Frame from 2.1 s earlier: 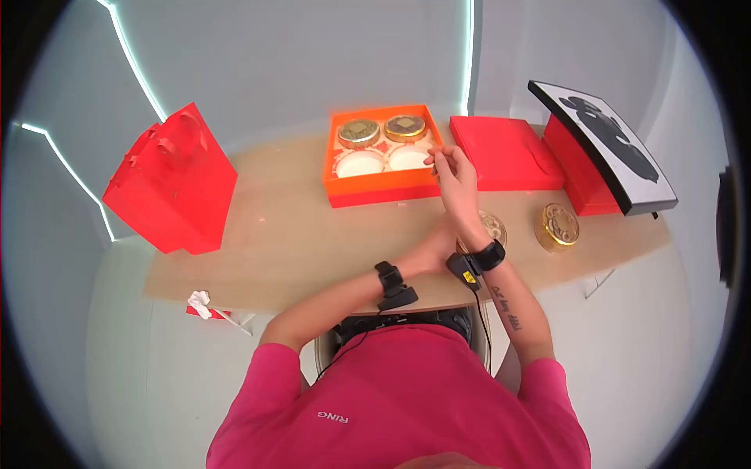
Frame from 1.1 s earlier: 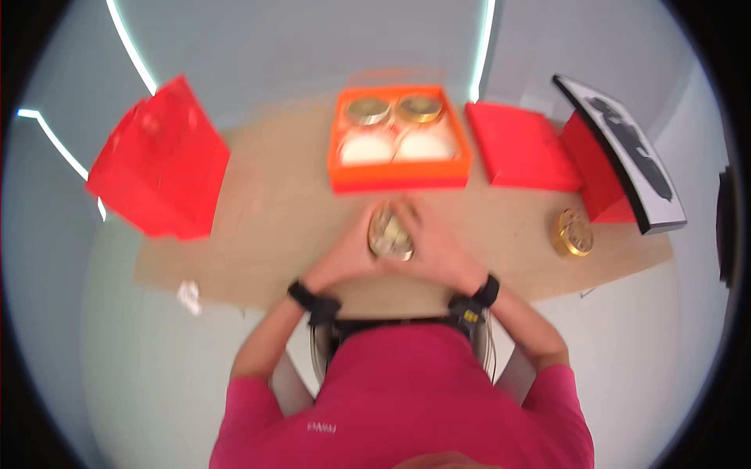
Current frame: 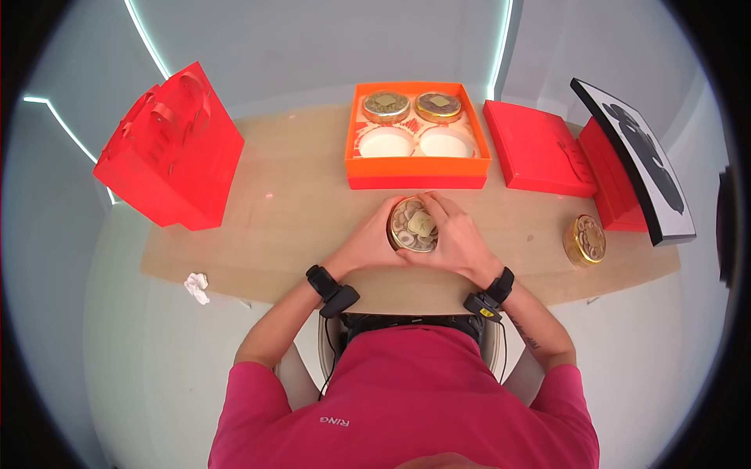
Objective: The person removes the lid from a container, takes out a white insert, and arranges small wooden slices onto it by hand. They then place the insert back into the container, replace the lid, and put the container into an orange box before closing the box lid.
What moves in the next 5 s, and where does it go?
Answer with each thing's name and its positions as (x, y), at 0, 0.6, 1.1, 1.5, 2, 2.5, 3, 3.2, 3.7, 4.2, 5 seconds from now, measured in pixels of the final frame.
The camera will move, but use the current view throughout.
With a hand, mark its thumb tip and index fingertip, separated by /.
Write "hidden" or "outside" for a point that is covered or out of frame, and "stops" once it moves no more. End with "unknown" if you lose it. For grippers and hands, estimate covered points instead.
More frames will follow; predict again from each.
clear round plastic container: (415, 226) (415, 222) (418, 227) (418, 227) (417, 227) (487, 220) (518, 213) (518, 207) (529, 210) (538, 215) (543, 218)
clear lid with gold rim: (418, 223) (417, 219) (418, 223) (418, 222) (422, 208) (522, 224) (551, 224) (553, 222) (563, 223) (586, 207) (615, 208)
round insert with textured gold face and white back: hidden hidden hidden hidden hidden hidden (526, 217) (529, 210) (541, 218) hidden hidden
bunch of small wooden slices: (415, 226) (409, 221) (410, 225) (411, 225) (415, 226) (495, 219) (538, 230) (540, 236) (541, 245) (533, 260) (533, 260)
left hand: (417, 262)/(411, 198) (421, 259)/(407, 190) (419, 262)/(409, 195) (419, 262)/(409, 193) (415, 261)/(410, 195) (485, 256)/(485, 195) (517, 248)/(525, 177) (517, 239)/(532, 174) (517, 224)/(558, 197) (532, 223)/(567, 217) (555, 239)/(573, 235)
right hand: (406, 250)/(422, 193) (411, 251)/(423, 194) (412, 253)/(423, 204) (409, 254)/(424, 207) (408, 240)/(429, 191) (510, 230)/(516, 206) (553, 219)/(545, 214) (555, 217)/(544, 213) (563, 216)/(558, 206) (584, 207)/(590, 191) (607, 208)/(618, 189)

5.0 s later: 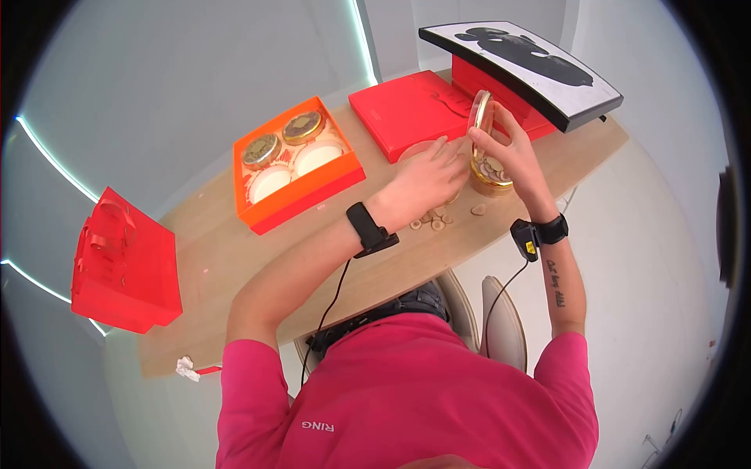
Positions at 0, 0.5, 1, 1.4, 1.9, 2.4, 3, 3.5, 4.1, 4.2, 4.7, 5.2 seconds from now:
clear round plastic container: (429, 174) (430, 165) (368, 154) (294, 255) (298, 277) (299, 268) (306, 256) stops
clear lid with gold rim: (480, 124) (489, 121) (483, 133) (307, 195) (227, 290) (221, 297) stops
thin gold and white base disc: hidden hidden (429, 181) (429, 181) (429, 181) (429, 181) (429, 181) (429, 181) (418, 184) (419, 183) (343, 215) (327, 241)
left hand: (444, 187)/(462, 173) (430, 176)/(461, 163) (368, 195)/(365, 121) (312, 285)/(292, 227) (315, 306)/(301, 261) (314, 279)/(295, 220) (299, 233)/(297, 236) (300, 236)/(298, 235) (301, 236)/(300, 243) (301, 234)/(300, 241) (306, 247)/(306, 246) (294, 231)/(299, 237)
right hand: (470, 129)/(488, 103) (478, 126)/(496, 102) (472, 147)/(495, 100) (319, 230)/(304, 143) (237, 308)/(238, 280) (274, 194)/(284, 189) (361, 191)/(368, 190) (347, 211)/(349, 204) (404, 199)/(409, 155) (404, 198)/(413, 154) (343, 214)/(346, 206) (345, 223)/(343, 216)

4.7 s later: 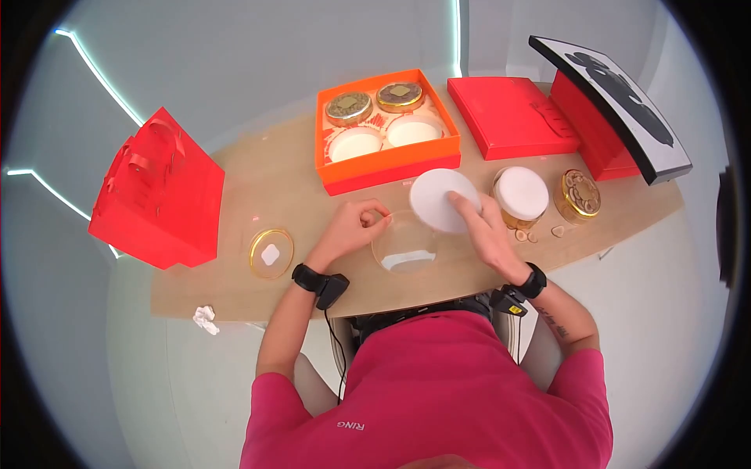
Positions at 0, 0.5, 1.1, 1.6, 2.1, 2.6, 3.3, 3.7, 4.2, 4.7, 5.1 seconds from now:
thin gold and white base disc: (445, 200) (420, 223) (402, 235) stops
gold and white paper ring liner: (518, 219) (518, 219) (513, 197) (518, 195) (525, 159) (410, 218) (407, 220) (403, 226) stops
left hand: (385, 222)/(384, 221) (378, 201)/(380, 209) (382, 215)/(387, 201) (385, 214)/(385, 208) (379, 215)/(383, 204) (366, 190)/(378, 182) (399, 258)/(390, 173) (398, 263)/(396, 195) stops
right hand: (447, 200)/(445, 191) (445, 209)/(440, 200) (506, 199)/(509, 190) (511, 215)/(513, 211) (527, 183)/(531, 179) (443, 243)/(439, 233) (437, 245)/(430, 236) (434, 247)/(426, 238) (442, 242)/(437, 228) (441, 241)/(432, 231) (458, 225)/(452, 214)

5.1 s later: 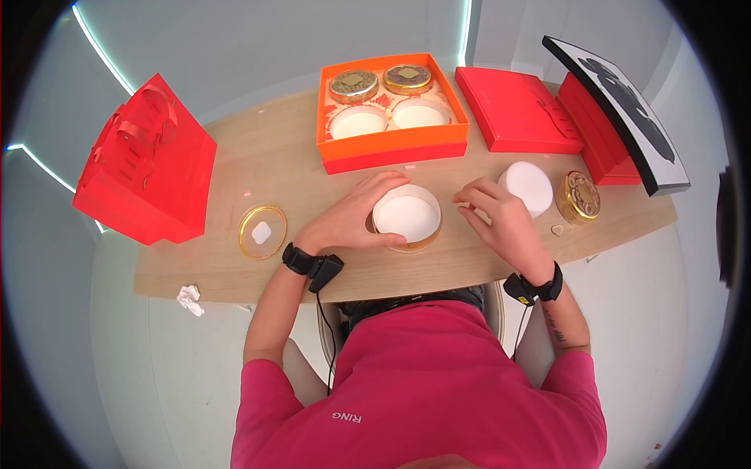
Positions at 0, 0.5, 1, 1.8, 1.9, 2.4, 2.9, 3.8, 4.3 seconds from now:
white foam disc: (527, 186) (527, 186) (527, 186) (520, 186) (520, 186) (518, 173) (417, 209) (407, 216) (408, 217)
left hand: (401, 245)/(407, 180) (399, 250)/(407, 185) (399, 251)/(405, 183) (398, 253)/(409, 185) (399, 254)/(418, 194) (396, 257)/(404, 243) (379, 179)/(384, 172) (397, 230)/(398, 227) (394, 231)/(398, 229)
right hand: (464, 214)/(459, 203) (450, 240)/(440, 231) (459, 226)/(449, 210) (508, 201)/(526, 158) (508, 201)/(526, 156) (503, 192)/(521, 146) (420, 243)/(418, 198) (425, 242)/(428, 230) (506, 199)/(519, 169)

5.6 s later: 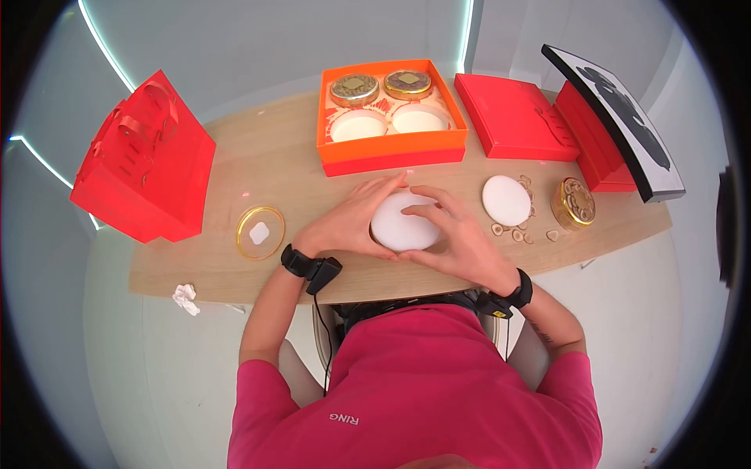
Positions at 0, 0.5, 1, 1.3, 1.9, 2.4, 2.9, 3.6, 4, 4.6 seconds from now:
white foam disc: (406, 222) (487, 167) (509, 195) (511, 196) (510, 198) (509, 193) (416, 215) (406, 221) (403, 222) (401, 227)
left hand: (399, 263)/(407, 168) (398, 257)/(420, 192) (398, 258)/(417, 200) (394, 262)/(412, 194) (391, 240)/(394, 235) (387, 236)/(401, 230) (361, 193)/(375, 189) (389, 208)/(391, 194) (386, 231)/(395, 211) (390, 234)/(393, 214)
right hand: (408, 255)/(408, 213) (478, 188)/(491, 164) (477, 208)/(487, 189) (439, 227)/(442, 213) (508, 202)/(519, 179) (500, 211)/(515, 175) (421, 252)/(418, 211) (428, 235)/(427, 209) (423, 247)/(421, 232) (492, 199)/(502, 172)

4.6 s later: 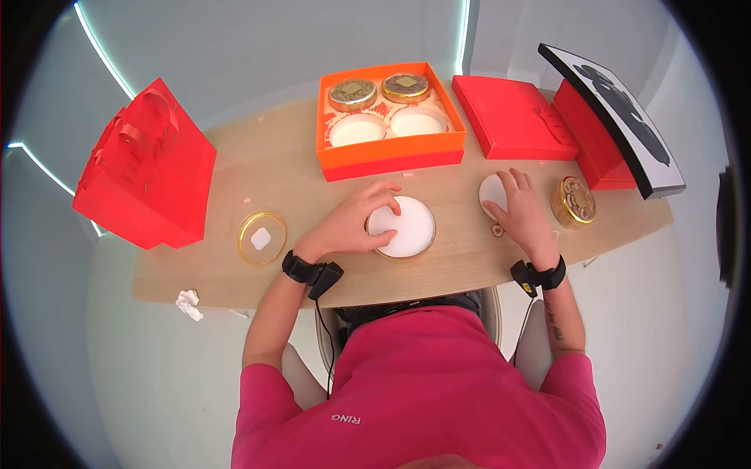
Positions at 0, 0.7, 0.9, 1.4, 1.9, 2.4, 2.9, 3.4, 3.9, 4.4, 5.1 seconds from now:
round insert with textured gold face and white back: (502, 197) (498, 192) (504, 185) (483, 176) (411, 218) (407, 221) (400, 226) (395, 229) (401, 230) (411, 227) (411, 227)
single brown wooden slice: hidden hidden hidden (470, 186) (398, 229) (395, 231) (388, 236) (385, 236) (407, 230) (439, 234) (444, 233)
left hand: (390, 238)/(392, 218) (397, 255)/(405, 217) (395, 254)/(406, 216) (399, 235)/(401, 203) (366, 187)/(375, 179) (380, 198)/(383, 193) (376, 193)/(385, 190) (388, 260)/(397, 194) (398, 263)/(406, 198) (418, 256)/(413, 209) (410, 246)/(407, 208)
right hand: (491, 201)/(501, 173) (492, 199)/(491, 172) (501, 196)/(494, 172) (498, 192)/(497, 156) (426, 242)/(426, 196) (421, 250)/(423, 200) (415, 257)/(416, 206) (408, 252)/(400, 222) (414, 236)/(409, 224) (441, 240)/(440, 230) (448, 242)/(446, 232)

